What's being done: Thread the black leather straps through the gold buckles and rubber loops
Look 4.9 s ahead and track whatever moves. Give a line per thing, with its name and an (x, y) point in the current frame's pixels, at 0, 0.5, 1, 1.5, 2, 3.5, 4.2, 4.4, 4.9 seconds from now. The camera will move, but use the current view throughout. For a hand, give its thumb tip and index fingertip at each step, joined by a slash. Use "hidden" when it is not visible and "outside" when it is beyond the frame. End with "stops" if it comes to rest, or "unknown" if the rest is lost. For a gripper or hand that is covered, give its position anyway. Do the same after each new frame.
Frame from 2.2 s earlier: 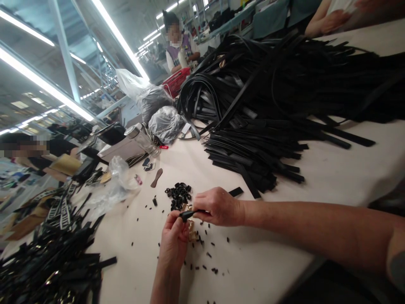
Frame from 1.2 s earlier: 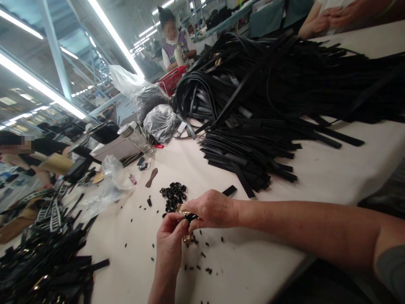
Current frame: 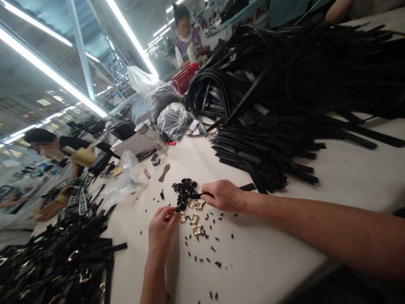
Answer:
black leather strap: (223, 193) (224, 193) (224, 194) (223, 198) (218, 208) (220, 206) (212, 210) (212, 208) (205, 206)
gold buckle: (184, 218) (186, 219) (189, 215) (189, 209) (194, 207) (195, 209) (197, 213) (198, 213) (189, 210)
left hand: (177, 212)/(177, 211) (195, 218)/(193, 216) (193, 216)/(194, 214) (187, 211)/(186, 209) (188, 213)/(186, 208) (196, 212)/(195, 209) (197, 214)/(193, 215) (198, 216)/(196, 214) (187, 211)/(184, 211)
right hand: (202, 196)/(205, 197) (204, 197)/(206, 198) (204, 200)/(206, 199) (206, 206)/(207, 208) (201, 214)/(204, 218) (206, 214)/(202, 215) (200, 219)/(202, 222) (202, 218)/(203, 221) (208, 208)/(206, 211)

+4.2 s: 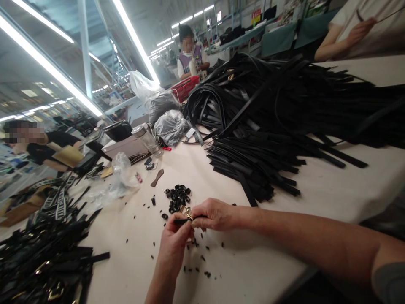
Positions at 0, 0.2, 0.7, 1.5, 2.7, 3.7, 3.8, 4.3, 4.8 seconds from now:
black leather strap: (205, 216) (205, 214) (198, 213) (200, 212) (201, 211) (204, 216) (205, 211) (186, 203) (180, 186)
gold buckle: (190, 219) (191, 219) (182, 216) (188, 216) (189, 213) (198, 229) (198, 228) (189, 216) (190, 212)
left hand: (190, 220)/(186, 221) (191, 222)/(188, 220) (180, 217)/(176, 217) (186, 216)/(183, 217) (188, 216)/(187, 213) (199, 229)/(195, 232) (197, 227)/(195, 232) (192, 217)/(193, 219) (188, 215)/(188, 214)
right hand: (193, 225)/(194, 228) (194, 224)/(195, 228) (201, 215)/(199, 217) (196, 218)/(195, 221) (196, 216)/(195, 218) (192, 214)/(199, 215) (192, 210)/(196, 210) (188, 220)/(185, 219) (188, 208)/(187, 208)

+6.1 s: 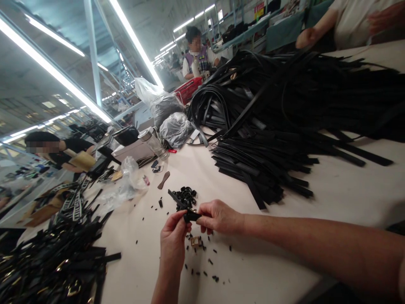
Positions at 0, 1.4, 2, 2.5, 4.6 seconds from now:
black leather strap: (195, 216) (187, 212) (187, 219) (181, 221) (185, 219)
left hand: (186, 216)/(184, 212) (185, 218)/(187, 219) (189, 221)/(189, 216) (190, 220)/(189, 212) (192, 221)/(194, 215)

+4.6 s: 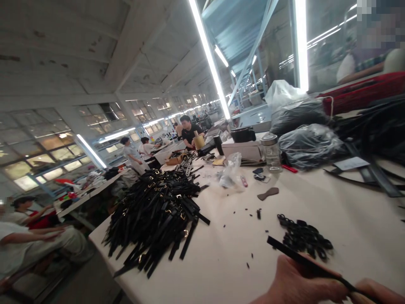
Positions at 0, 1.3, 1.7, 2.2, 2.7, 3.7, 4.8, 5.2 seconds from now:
black leather strap: hidden hidden hidden hidden outside (372, 297) outside outside

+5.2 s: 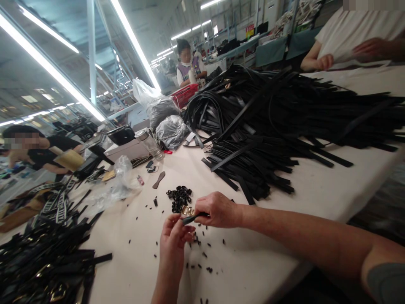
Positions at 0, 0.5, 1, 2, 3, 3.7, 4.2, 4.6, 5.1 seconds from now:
black leather strap: (208, 212) (209, 215) (202, 225) (197, 217) (196, 208) (200, 213) (211, 210) (216, 193) (217, 189)
left hand: (184, 220)/(180, 216) (195, 224)/(193, 223) (177, 226)/(184, 243) (177, 219)/(177, 237) (174, 219)/(177, 220) (182, 219)/(182, 228) (187, 218)/(188, 225) (178, 217)/(180, 219) (186, 199)/(183, 203)
right hand: (196, 219)/(196, 218) (197, 220)/(199, 218) (199, 223)/(210, 231) (207, 220)/(200, 214) (203, 205)/(207, 207) (201, 209)/(202, 208) (191, 227)/(190, 220) (199, 202)/(202, 203) (199, 192)/(201, 193)

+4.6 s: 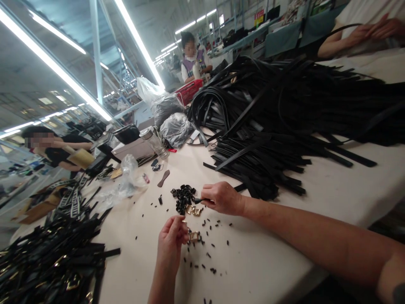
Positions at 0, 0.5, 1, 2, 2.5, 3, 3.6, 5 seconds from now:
black leather strap: (220, 193) (222, 190) (221, 192) (216, 208) (217, 205) (216, 209) stops
small black rubber loop: hidden (187, 198) (192, 197) (191, 219) (194, 216) (194, 218) (196, 219) (195, 224)
left hand: (181, 217)/(184, 219) (189, 199)/(187, 203) (191, 198)/(188, 202) (192, 220)/(189, 218) (191, 222)/(188, 218) (194, 220)/(190, 217) (194, 221)/(195, 220) (189, 221)/(192, 237)
right hand: (202, 202)/(206, 204) (203, 192)/(205, 193) (202, 197)/(205, 197) (197, 218)/(203, 216) (196, 221)/(197, 215) (198, 213)/(202, 215) (196, 213)/(196, 213) (196, 228)/(196, 219)

